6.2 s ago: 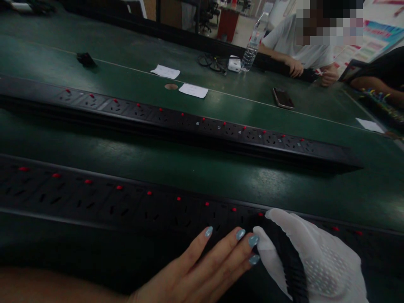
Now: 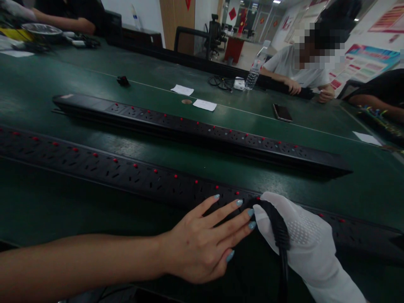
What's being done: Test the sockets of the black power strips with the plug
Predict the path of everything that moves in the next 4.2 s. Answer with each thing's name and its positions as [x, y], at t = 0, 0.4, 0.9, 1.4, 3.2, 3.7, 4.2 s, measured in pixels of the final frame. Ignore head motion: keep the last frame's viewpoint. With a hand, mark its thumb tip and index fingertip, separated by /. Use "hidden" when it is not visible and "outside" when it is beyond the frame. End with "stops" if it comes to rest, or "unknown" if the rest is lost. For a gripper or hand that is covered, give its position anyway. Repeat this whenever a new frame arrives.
black plug with cord: [273, 218] [273, 219] [273, 216] [273, 215] [257, 206] [249, 207] [292, 245]
left hand: [229, 249]/[253, 227] [228, 248]/[252, 226] [231, 251]/[253, 225] [235, 253]/[261, 231] [215, 233]/[234, 219] [224, 228]/[236, 198] [269, 266]/[277, 230]
right hand: [263, 213]/[265, 194] [262, 213]/[264, 194] [260, 213]/[265, 193] [260, 215]/[264, 193] [239, 201]/[243, 192] [242, 225]/[239, 187] [292, 258]/[288, 225]

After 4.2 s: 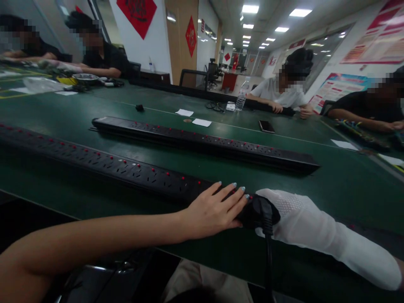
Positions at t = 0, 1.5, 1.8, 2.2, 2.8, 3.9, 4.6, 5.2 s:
black plug with cord: [262, 211] [292, 211] [293, 212] [292, 211] [294, 212] [294, 213] stops
left hand: [242, 222]/[248, 198] [257, 236]/[271, 219] [256, 237]/[272, 221] [256, 237]/[272, 222] [257, 240]/[274, 221] [258, 239]/[275, 221] [259, 243]/[273, 222] [261, 251]/[273, 222]
right hand: [262, 221]/[259, 198] [279, 204]/[284, 205] [280, 204]/[283, 204] [282, 205]/[283, 204] [282, 207]/[285, 203] [283, 209]/[285, 201] [283, 211]/[283, 198] [282, 211]/[281, 197]

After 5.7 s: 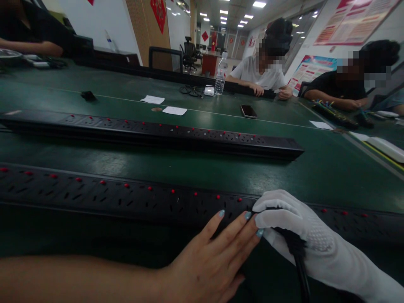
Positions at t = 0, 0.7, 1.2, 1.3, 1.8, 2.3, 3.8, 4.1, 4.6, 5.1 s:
black plug with cord: [284, 225] [284, 231] [280, 221] [282, 221] [282, 219] hidden [264, 222] [255, 221] stops

